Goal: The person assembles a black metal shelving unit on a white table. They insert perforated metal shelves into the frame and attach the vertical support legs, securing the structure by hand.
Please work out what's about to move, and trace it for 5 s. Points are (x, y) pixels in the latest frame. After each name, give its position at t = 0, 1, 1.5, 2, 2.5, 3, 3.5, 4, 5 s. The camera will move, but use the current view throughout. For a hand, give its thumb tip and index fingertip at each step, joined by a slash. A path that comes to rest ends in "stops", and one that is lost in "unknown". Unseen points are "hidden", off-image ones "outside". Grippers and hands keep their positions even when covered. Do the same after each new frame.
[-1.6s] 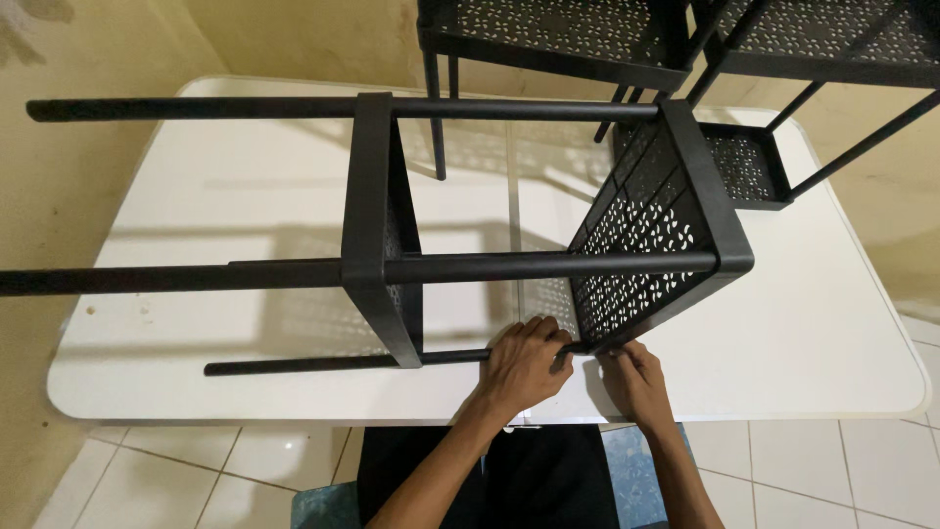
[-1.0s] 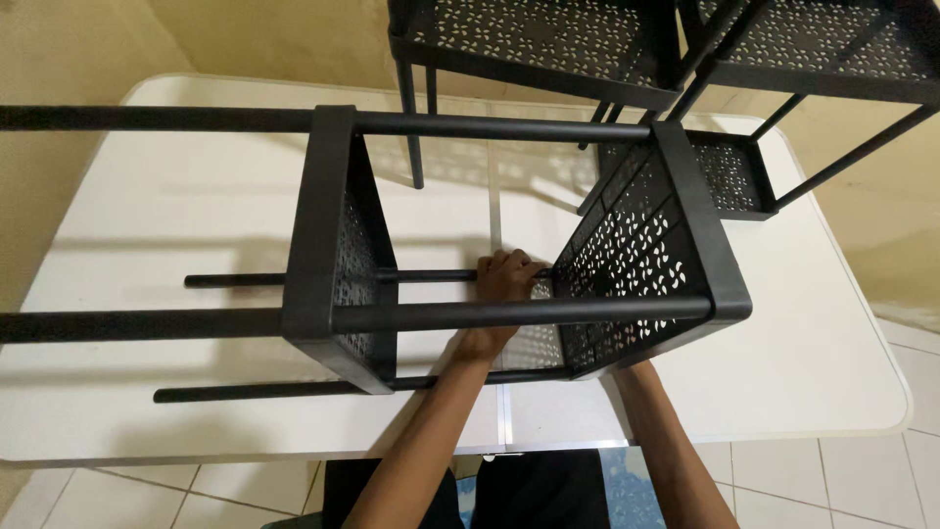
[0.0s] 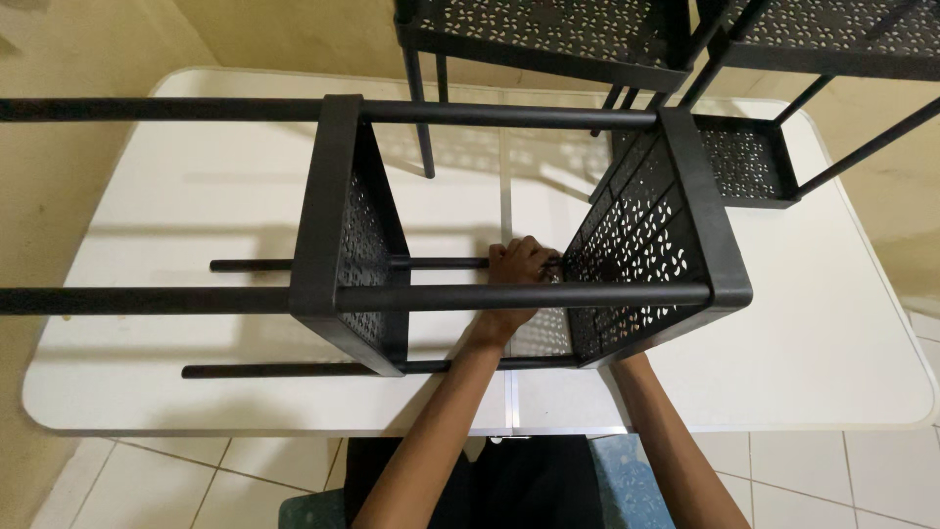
black two-shelf rack with long legs: (438, 257) (442, 252) (443, 249) (434, 248) (430, 243) (425, 247) (426, 249) (416, 246) (381, 225)
left hand: (555, 269)/(556, 255) (558, 272)/(555, 258) (547, 269)/(554, 258) (541, 267)/(549, 254) (549, 290)/(539, 256) (539, 370)/(537, 357) (538, 370)/(536, 357) (534, 369)/(532, 365) (503, 345)/(502, 337)
right hand: (594, 281)/(577, 273) (599, 274)/(579, 268) (622, 313)/(600, 311) (578, 359)/(592, 334) (576, 366)/(597, 335) (583, 380)/(588, 358) (580, 379)/(585, 357) (587, 382)/(590, 360) (546, 349)/(555, 337)

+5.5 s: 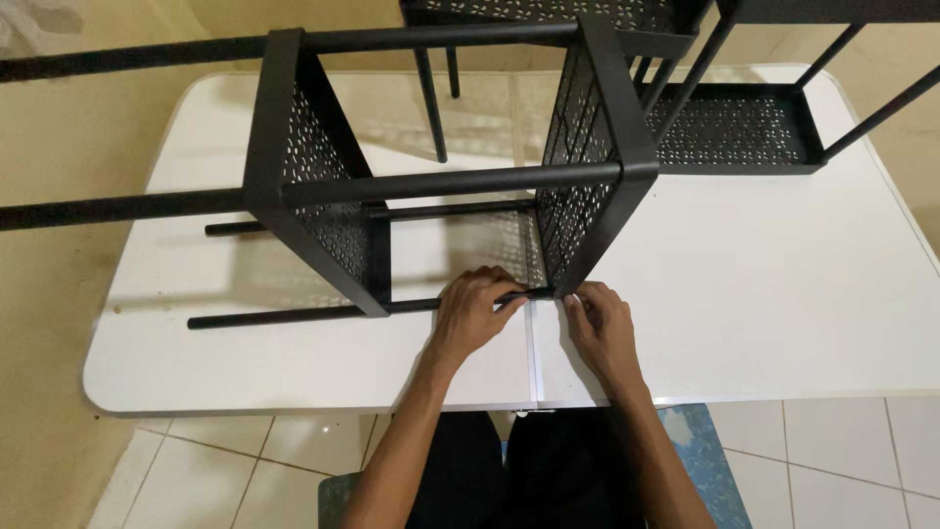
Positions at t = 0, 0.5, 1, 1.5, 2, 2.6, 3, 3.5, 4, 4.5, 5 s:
black two-shelf rack with long legs: (399, 181) (395, 177) (385, 183) (379, 184) (394, 182) (379, 185) (376, 188) (385, 197) (383, 194) (381, 193) (389, 201)
left hand: (524, 302)/(517, 292) (524, 305)/(521, 288) (521, 300)/(520, 288) (519, 301)/(514, 294) (520, 300)/(516, 298) (313, 335)/(312, 312) (326, 331)/(320, 310) (331, 334)/(325, 315) (332, 335)/(326, 320) (347, 341)/(337, 322) (363, 335)/(347, 323)
right hand: (568, 298)/(569, 292) (566, 298)/(566, 293) (567, 304)/(564, 295) (580, 312)/(569, 303) (575, 309)/(568, 302) (574, 311)/(573, 305) (419, 352)/(404, 317) (378, 331)/(377, 317) (377, 329)/(372, 314) (365, 337)/(372, 318) (364, 335)/(375, 320)

